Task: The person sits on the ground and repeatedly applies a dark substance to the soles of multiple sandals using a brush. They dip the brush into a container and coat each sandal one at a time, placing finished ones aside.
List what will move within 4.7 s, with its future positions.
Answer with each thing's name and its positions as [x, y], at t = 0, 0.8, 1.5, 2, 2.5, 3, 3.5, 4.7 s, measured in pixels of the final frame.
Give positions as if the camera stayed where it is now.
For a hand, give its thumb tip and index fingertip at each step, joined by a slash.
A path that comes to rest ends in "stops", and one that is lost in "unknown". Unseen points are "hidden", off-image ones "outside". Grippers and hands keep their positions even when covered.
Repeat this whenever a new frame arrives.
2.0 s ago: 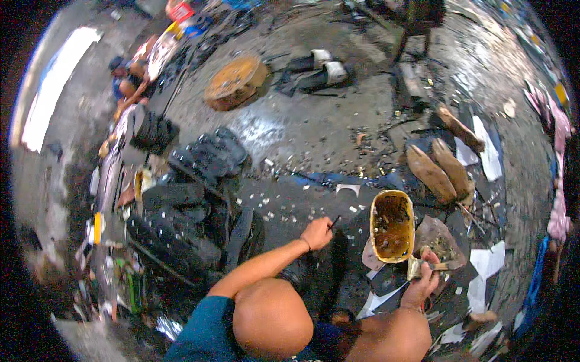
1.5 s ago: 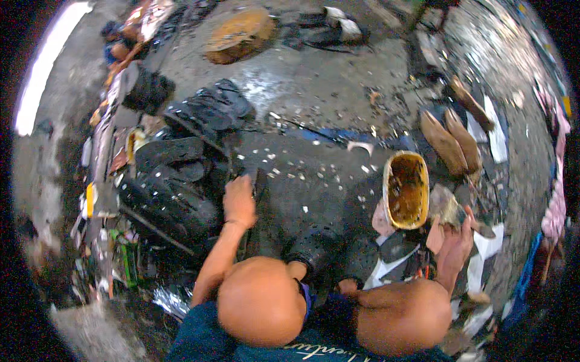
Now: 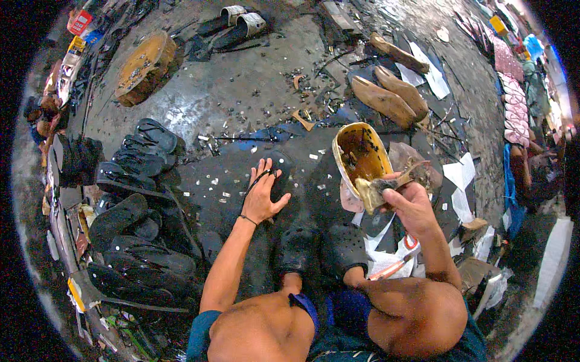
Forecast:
wooden-handled glue brush: [390, 184] [342, 126] [307, 213] [385, 175] [354, 153] [329, 166] [315, 253] [314, 273]
black flip-flop sandal: [265, 206] [280, 207] [252, 193] [261, 231] [281, 159] [257, 149] [293, 146] [255, 150]
left hand: [289, 196]/[278, 165] [255, 177]/[279, 164] [224, 181]/[248, 166] [239, 243]/[260, 242] [257, 163]/[283, 161] [229, 171]/[250, 156] [256, 164]/[281, 157] [233, 156]/[254, 146]
right hand: [385, 193]/[381, 181] [321, 144]/[322, 132] [298, 228]/[294, 216] [386, 179]/[394, 172] [339, 170]/[331, 156] [305, 183]/[302, 167] [311, 243]/[292, 229] [311, 266]/[287, 258]

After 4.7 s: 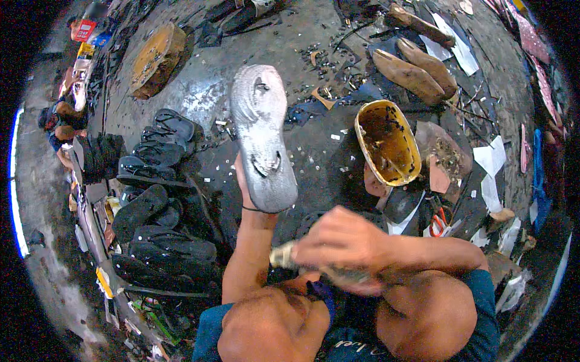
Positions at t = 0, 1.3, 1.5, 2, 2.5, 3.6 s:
wooden-handled glue brush: [322, 270] [416, 165] [405, 163] [416, 143] [422, 181] [341, 99]
black flip-flop sandal: [264, 138] [289, 35] stops
black flip-flop sandal: [175, 124] [175, 124] [175, 124] [178, 118] [302, 201] [298, 199]
left hand: [244, 144]/[265, 133] [280, 97]/[277, 94] [200, 119]/[193, 120] [170, 120]/[169, 116] [318, 206]/[306, 182] [262, 173]/[290, 157]
right hand: [320, 261]/[294, 254] [403, 171]/[399, 165] [394, 165]/[390, 161] [409, 146]/[414, 142] [413, 189]/[428, 166] [327, 127]/[329, 111]

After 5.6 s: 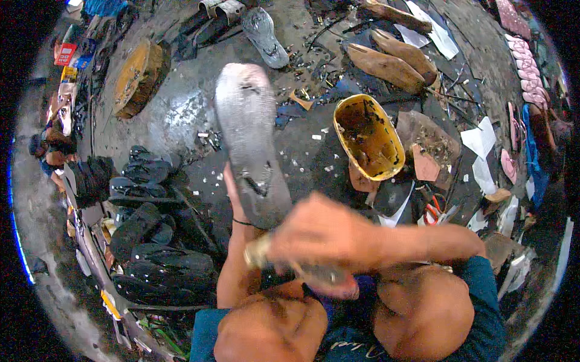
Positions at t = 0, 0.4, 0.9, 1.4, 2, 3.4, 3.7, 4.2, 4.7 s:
wooden-handled glue brush: [301, 267] [277, 146] [294, 226] [374, 174] [384, 122] [324, 95] [301, 208] [318, 122] [387, 115]
black flip-flop sandal: [251, 143] [296, 151] [278, 136] [225, 58] stops
black flip-flop sandal: hidden hidden hidden hidden [191, 216] [298, 198] [286, 182] [270, 191] [268, 215]
left hand: [238, 166]/[260, 155] [275, 160]/[290, 157] [252, 145]/[278, 137] [207, 100]/[216, 98] [206, 227]/[192, 218] [260, 168]/[290, 159] [253, 170]/[281, 155] [234, 184]/[263, 163] [247, 233]/[269, 223]
right hand: [288, 228]/[270, 220] [283, 161]/[269, 150] [295, 225]/[278, 215] [360, 186]/[361, 178] [375, 128]/[386, 122] [314, 112]/[311, 99] [300, 215]/[293, 209] [303, 148]/[300, 129] [374, 117]/[381, 112]

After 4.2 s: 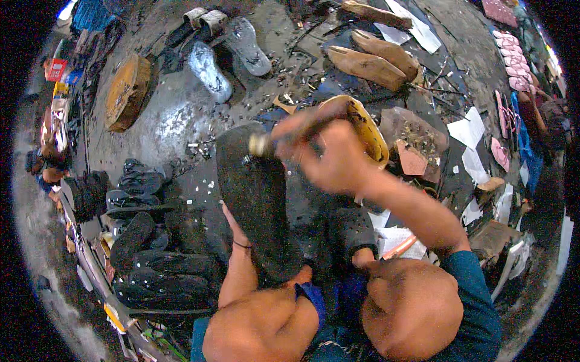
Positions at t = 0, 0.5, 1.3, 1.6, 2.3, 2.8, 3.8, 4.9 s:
wooden-handled glue brush: [299, 129] [370, 116] [287, 229] [291, 263] [301, 274] [337, 193] [399, 163] [281, 150]
black flip-flop sandal: [256, 199] [258, 223] [225, 156] [232, 152] [245, 150] [199, 115] [184, 99] [184, 99]
black flip-flop sandal: hidden hidden hidden hidden hidden hidden [235, 190] [270, 195]
left hand: [224, 194]/[251, 172] [241, 242]/[262, 231] [203, 182]/[227, 159] [212, 173]/[233, 153] [220, 162]/[243, 145] [188, 132]/[197, 119] [211, 204]/[199, 200] [238, 168]/[259, 157]
right hand: [285, 155]/[282, 136] [357, 119]/[364, 113] [287, 233]/[266, 221] [292, 259]/[260, 244] [293, 263]/[271, 261] [324, 209]/[324, 196] [391, 174]/[400, 152] [269, 168]/[254, 149]

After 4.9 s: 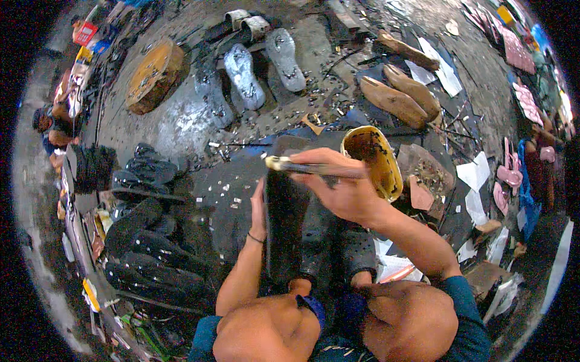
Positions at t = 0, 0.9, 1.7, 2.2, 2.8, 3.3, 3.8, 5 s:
wooden-handled glue brush: [315, 168] [343, 126] [404, 206] [321, 165] [311, 255] [292, 190] [300, 301] [396, 169]
black flip-flop sandal: [287, 208] [279, 216] [267, 233] [292, 177] [273, 153] [307, 170] [289, 161] [324, 59]
left hand: [259, 176]/[283, 170] [254, 194]/[282, 178] [250, 240]/[271, 236] [266, 182]/[292, 177] [255, 180]/[282, 171] [277, 169]/[304, 171] [265, 164]/[292, 160] [219, 226]/[203, 217]
right hand: [300, 182]/[291, 162] [326, 143]/[328, 129] [400, 217]/[408, 200] [306, 178]/[304, 165] [311, 244]/[288, 234] [299, 206]/[283, 197] [300, 289]/[279, 285] [377, 178]/[379, 164]

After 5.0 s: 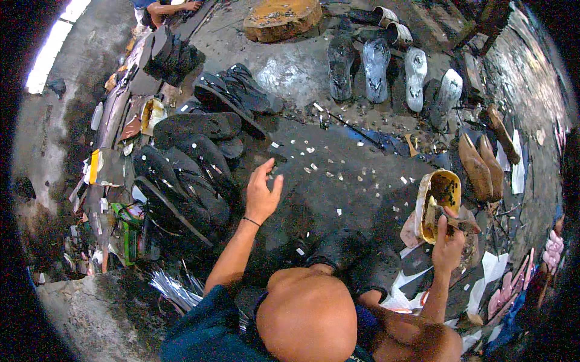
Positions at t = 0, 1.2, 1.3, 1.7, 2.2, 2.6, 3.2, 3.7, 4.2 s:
wooden-handled glue brush: [458, 220] [438, 246] [444, 237] [396, 213] [430, 168] [427, 185] [458, 225] [431, 170] [374, 268]
black flip-flop sandal: [227, 102] [345, 197] [350, 196] [383, 206] [374, 220] [369, 187] [333, 206] [406, 181] [392, 148]
left hand: [282, 179]/[271, 161] [355, 206]/[358, 178] [362, 202]/[364, 173] [355, 172]/[375, 176] [348, 181]/[367, 188] [333, 155]/[363, 156] [301, 209]/[321, 217] [359, 165]/[388, 176] [349, 148]/[379, 157]
right hand: [442, 218]/[446, 208] [426, 250]/[426, 245] [430, 243]/[432, 231] [389, 217]/[391, 205] [418, 176]/[423, 167] [414, 198]/[417, 187] [453, 225]/[460, 223] [414, 179]/[418, 163] [370, 259]/[372, 240]

